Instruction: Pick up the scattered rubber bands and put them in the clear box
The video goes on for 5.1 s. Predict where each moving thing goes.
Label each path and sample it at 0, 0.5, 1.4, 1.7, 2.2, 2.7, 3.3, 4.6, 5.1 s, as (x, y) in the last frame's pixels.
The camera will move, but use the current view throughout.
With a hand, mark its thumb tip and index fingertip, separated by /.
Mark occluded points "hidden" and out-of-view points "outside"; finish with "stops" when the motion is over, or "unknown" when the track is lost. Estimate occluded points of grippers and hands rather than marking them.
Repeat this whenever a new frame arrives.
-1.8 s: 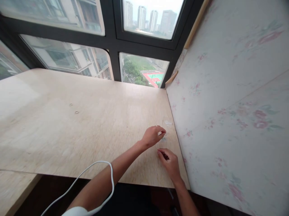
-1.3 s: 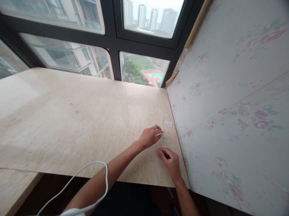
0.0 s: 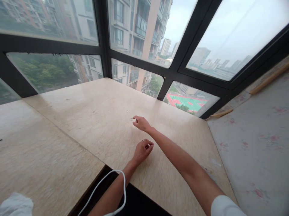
left hand: (152, 145)/(154, 146) (151, 143)/(153, 144) (153, 142)/(152, 142) (153, 142)/(152, 142) (152, 141)/(152, 141) (153, 141)/(151, 140) (154, 142)/(151, 141) (125, 114)/(124, 112) (129, 112)/(128, 115)
right hand: (135, 123)/(133, 120) (136, 122)/(135, 123) (178, 144)/(176, 145) (167, 152)/(167, 147) (163, 146)/(162, 148) (176, 157)/(176, 158) (229, 179)/(228, 180) unknown

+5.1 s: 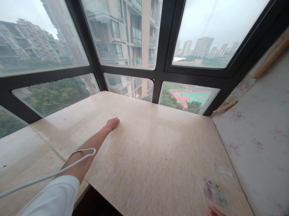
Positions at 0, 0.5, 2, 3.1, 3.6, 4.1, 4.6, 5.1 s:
clear lid with white label: (225, 172) (225, 172) (225, 172) (220, 163) (232, 169) (210, 184) (218, 207) (221, 192)
left hand: (119, 122)/(119, 125) (120, 128)/(120, 129) (192, 171)/(195, 171) (182, 167)/(186, 169) (182, 168)/(186, 169) (188, 181)/(188, 164) outside/(210, 188) (223, 208)/(214, 173)

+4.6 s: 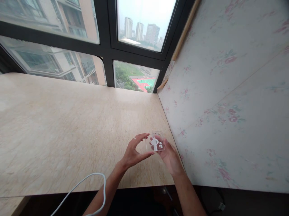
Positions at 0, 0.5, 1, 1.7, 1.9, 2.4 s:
clear lid with white label: (155, 143) (160, 137) stops
left hand: (153, 153)/(149, 134) (159, 144)/(155, 128) stops
right hand: (164, 140)/(155, 135) (163, 141)/(164, 129) (162, 140)/(163, 130) stops

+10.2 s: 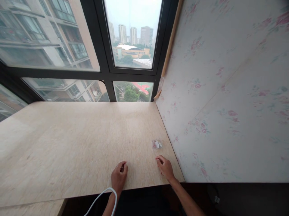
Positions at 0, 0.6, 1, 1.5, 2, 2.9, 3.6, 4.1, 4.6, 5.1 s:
clear plastic box: (157, 144) (157, 144) (157, 144) (157, 144) (158, 145) (129, 154) (110, 159) (105, 160) (103, 162) (96, 167)
clear lid with white label: (157, 143) (157, 143) (157, 143) (157, 143) (157, 144) (128, 153) (109, 158) (104, 159) (102, 161) (115, 150)
bunch of colorful rubber bands: (157, 145) (157, 145) (157, 145) (157, 145) (157, 145) (129, 155) (110, 160) (105, 161) (101, 164) (97, 168)
left hand: (125, 165)/(126, 164) (127, 166)/(128, 164) (128, 167)/(129, 165) (127, 171)/(127, 177) (131, 169)/(127, 181) (117, 162)/(121, 159) (102, 164)/(108, 155) (95, 167)/(104, 156) (92, 168)/(102, 158) (80, 172)/(92, 163)
right hand: (158, 159)/(155, 161) (158, 160)/(156, 159) (157, 164)/(155, 162) (157, 162)/(156, 158) (159, 149)/(156, 138) (127, 161)/(126, 147) (108, 164)/(103, 157) (101, 169)/(101, 158) (99, 171)/(101, 160) (108, 156)/(108, 147)

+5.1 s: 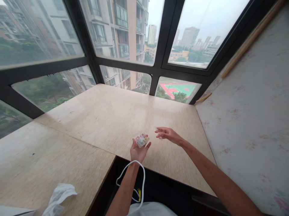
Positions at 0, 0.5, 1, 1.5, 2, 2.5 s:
clear plastic box: (142, 140) (113, 131) (115, 121) (126, 122) (171, 144) (192, 150)
clear lid with white label: (161, 133) (197, 151) (195, 154) (202, 154) (204, 146) (204, 140)
bunch of colorful rubber bands: (142, 141) (113, 131) (124, 124) stops
left hand: (134, 138)/(142, 135) (106, 129)/(115, 126) (122, 118)/(117, 120) (125, 117)/(123, 117) (173, 149)/(168, 137) (193, 159)/(193, 146)
right hand: (159, 134)/(155, 128) (192, 150)/(195, 147) (193, 156)/(194, 150) (197, 153)/(199, 149) (203, 146)/(204, 142) (208, 139)/(204, 138)

